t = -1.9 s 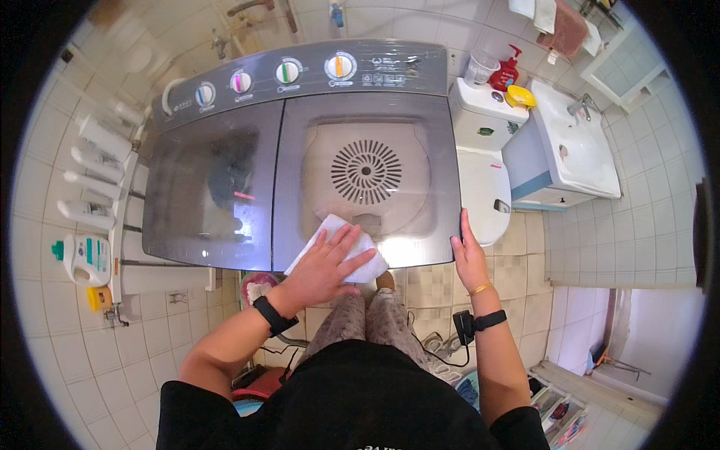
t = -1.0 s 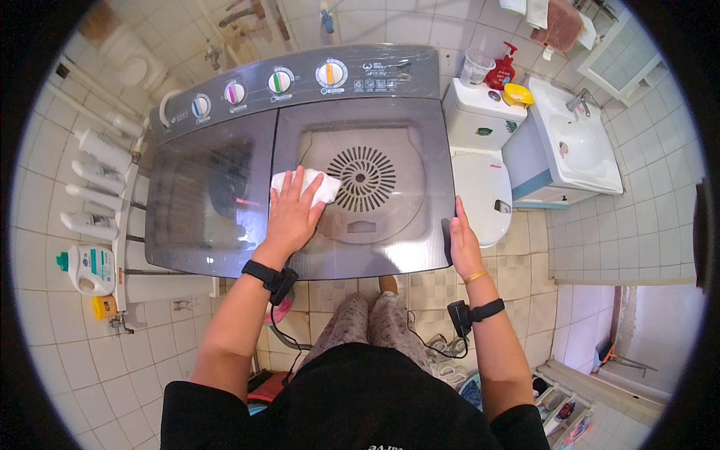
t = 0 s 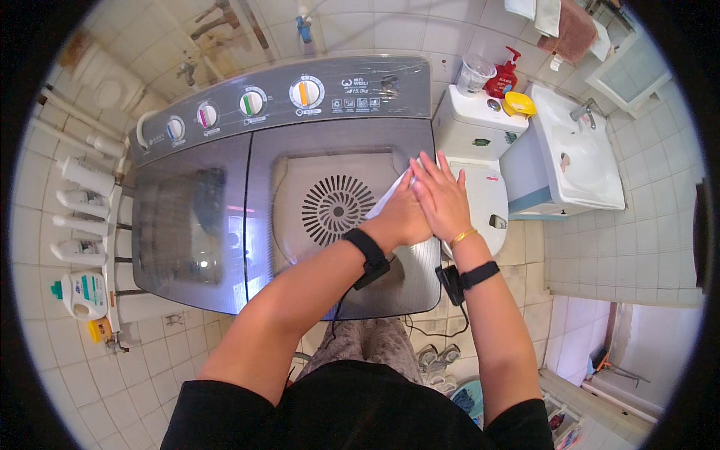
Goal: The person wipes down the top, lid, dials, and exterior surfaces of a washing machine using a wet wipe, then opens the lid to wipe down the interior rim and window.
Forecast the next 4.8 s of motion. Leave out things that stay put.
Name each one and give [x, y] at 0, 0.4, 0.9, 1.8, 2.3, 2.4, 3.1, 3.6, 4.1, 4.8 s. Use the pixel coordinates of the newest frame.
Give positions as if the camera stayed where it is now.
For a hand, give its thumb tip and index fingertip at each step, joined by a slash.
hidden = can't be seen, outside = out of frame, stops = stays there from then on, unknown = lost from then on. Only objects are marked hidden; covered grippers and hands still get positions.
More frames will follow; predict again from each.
white wet wipe: [396, 196] [391, 229] [364, 227] [375, 256] [360, 200] [350, 242] [338, 182] [311, 245] [297, 253] [274, 200]
left hand: [441, 217]/[452, 185] [431, 265]/[443, 227] [408, 248]/[418, 213] [366, 300]/[380, 272] [358, 257]/[370, 224] [345, 285]/[365, 269] [340, 219]/[351, 208] [308, 283]/[322, 266] [295, 294]/[307, 278] [276, 232]/[285, 222]
right hand: [416, 185]/[414, 162] [401, 235]/[406, 205] [376, 218]/[378, 187] [354, 327]/[362, 261] [349, 268]/[354, 194] [364, 295]/[345, 239] [367, 212]/[336, 170] [335, 270]/[308, 235] [312, 275]/[295, 246] [292, 221]/[269, 190]

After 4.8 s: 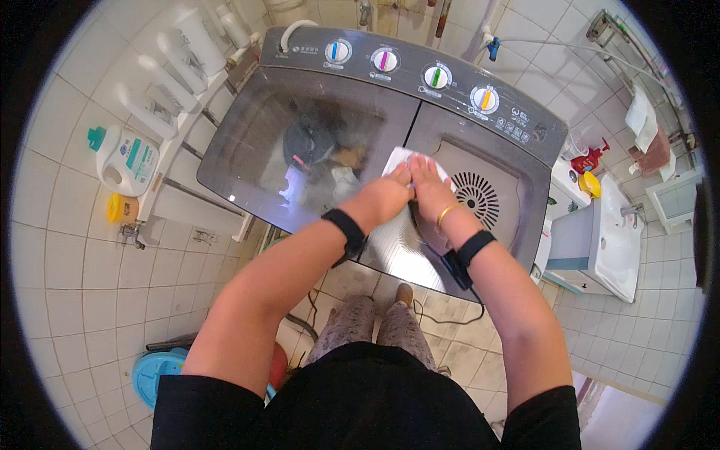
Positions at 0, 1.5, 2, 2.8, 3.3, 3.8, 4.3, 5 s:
white wet wipe: [413, 169] [419, 156] [435, 124] [504, 144] [512, 172] [526, 167] [521, 189] [531, 128]
left hand: [405, 197]/[411, 192] [410, 190]/[422, 180] [423, 149]/[439, 145] [507, 164]/[512, 162] [507, 192]/[520, 193] [520, 186]/[529, 190] [515, 211]/[519, 211] [523, 149]/[539, 146]
right hand: [421, 194]/[411, 158] [427, 176]/[414, 150] [443, 136]/[431, 119] [521, 161]/[515, 147] [526, 192]/[521, 182] [538, 189]/[534, 175] [534, 208]/[534, 202] [545, 158]/[544, 144]

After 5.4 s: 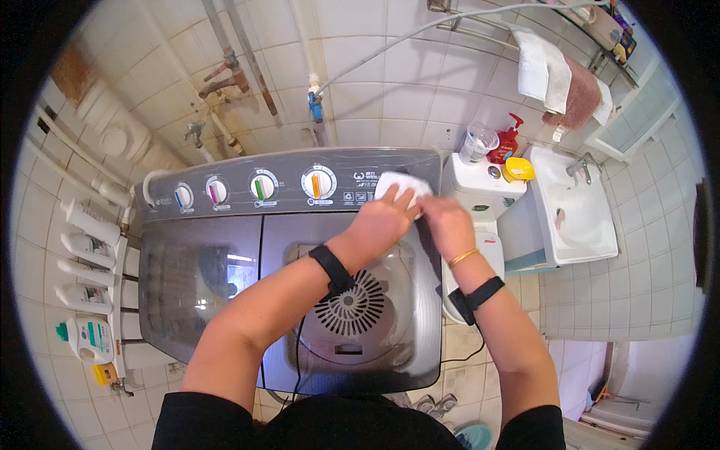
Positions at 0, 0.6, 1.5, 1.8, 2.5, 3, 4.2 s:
white wet wipe: [402, 189] [386, 200] [365, 222] [346, 162] [350, 256] [376, 221] [411, 261]
left hand: [400, 220]/[417, 203] [385, 226]/[407, 209] [357, 217]/[370, 195] [347, 181]/[364, 153] [351, 275]/[365, 257] [376, 237]/[393, 215] [403, 279]/[429, 267]
right hand: [430, 215]/[422, 201] [414, 225]/[410, 203] [379, 227]/[378, 204] [373, 197]/[363, 168] [378, 286]/[374, 274] [412, 241]/[399, 228] [440, 288]/[435, 278]

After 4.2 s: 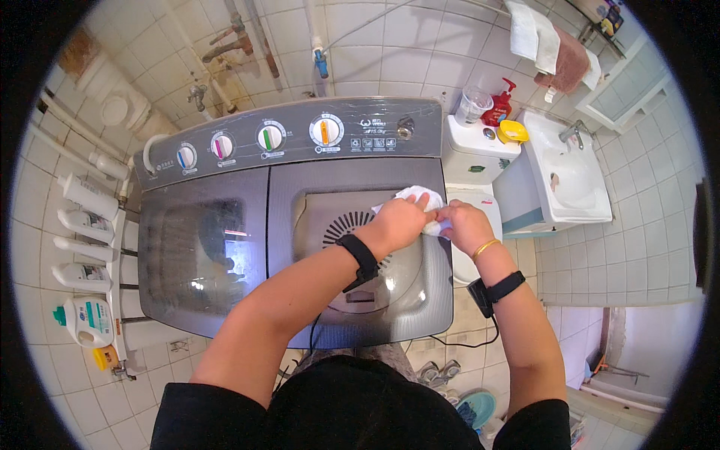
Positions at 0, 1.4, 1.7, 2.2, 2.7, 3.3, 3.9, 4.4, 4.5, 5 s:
white wet wipe: [417, 206] [378, 192] [374, 226] [363, 197] [351, 245] [383, 213] [346, 169] [324, 188] [322, 203] [319, 292]
left hand: [411, 223]/[435, 212] [371, 206]/[392, 198] [356, 237]/[382, 226] [347, 218]/[370, 206] [340, 256]/[362, 246] [376, 217]/[397, 208] [344, 189]/[366, 172] [308, 202]/[330, 185] [308, 217]/[329, 199] [311, 310]/[323, 291]
right hand: [447, 232]/[442, 221] [407, 213]/[403, 203] [395, 247]/[394, 239] [385, 223]/[381, 216] [374, 263]/[370, 257] [407, 227]/[405, 220] [383, 188]/[373, 178] [343, 196]/[340, 187] [345, 210]/[340, 200] [357, 303]/[338, 291]

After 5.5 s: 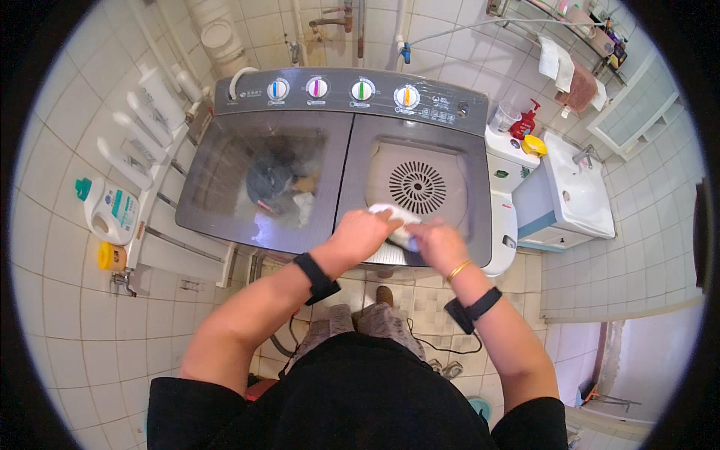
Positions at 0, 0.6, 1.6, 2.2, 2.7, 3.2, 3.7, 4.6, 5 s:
white wet wipe: [397, 224] [389, 223] [337, 203] [347, 155] [381, 124] [333, 118] [383, 100] [347, 77] [334, 112]
left hand: [377, 237]/[394, 228] [403, 268]/[404, 240] [346, 219]/[360, 197] [354, 168]/[369, 152] [384, 137]/[398, 126] [340, 130]/[353, 115] [381, 110]/[393, 99] [345, 90]/[362, 73] [337, 125]/[348, 109]
right hand: [414, 246]/[404, 239] [409, 260]/[410, 255] [397, 227]/[391, 213] [396, 189]/[391, 162] [399, 186]/[396, 152] stops

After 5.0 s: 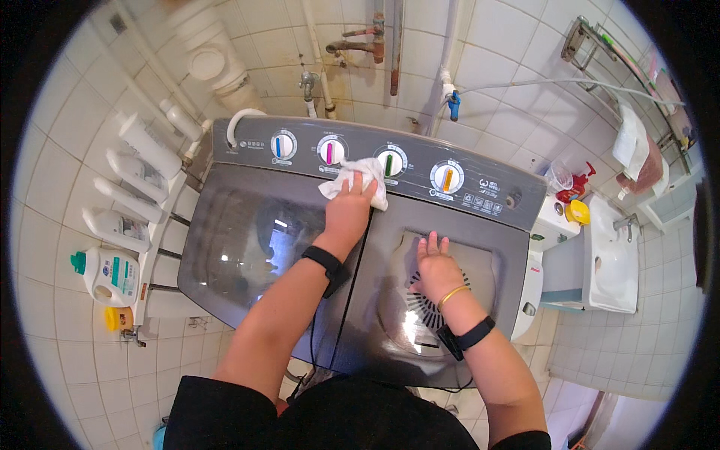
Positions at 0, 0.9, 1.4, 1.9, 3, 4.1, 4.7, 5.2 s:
white wet wipe: [357, 181] [398, 201] [367, 197] [360, 250] [344, 302] [279, 293] [291, 272] [326, 287]
left hand: [359, 199]/[374, 179] [393, 218]/[411, 203] [361, 218]/[381, 203] [352, 277]/[371, 263] [341, 323]/[362, 311] [272, 316]/[293, 300] [290, 296]/[306, 280] [320, 306]/[341, 293]
right hand: [417, 289]/[425, 239] [421, 288]/[426, 239] [417, 287]/[423, 236] [418, 285]/[421, 236] [384, 322]/[379, 285] [352, 344]/[350, 311] [359, 331]/[357, 297] [360, 317]/[358, 278]

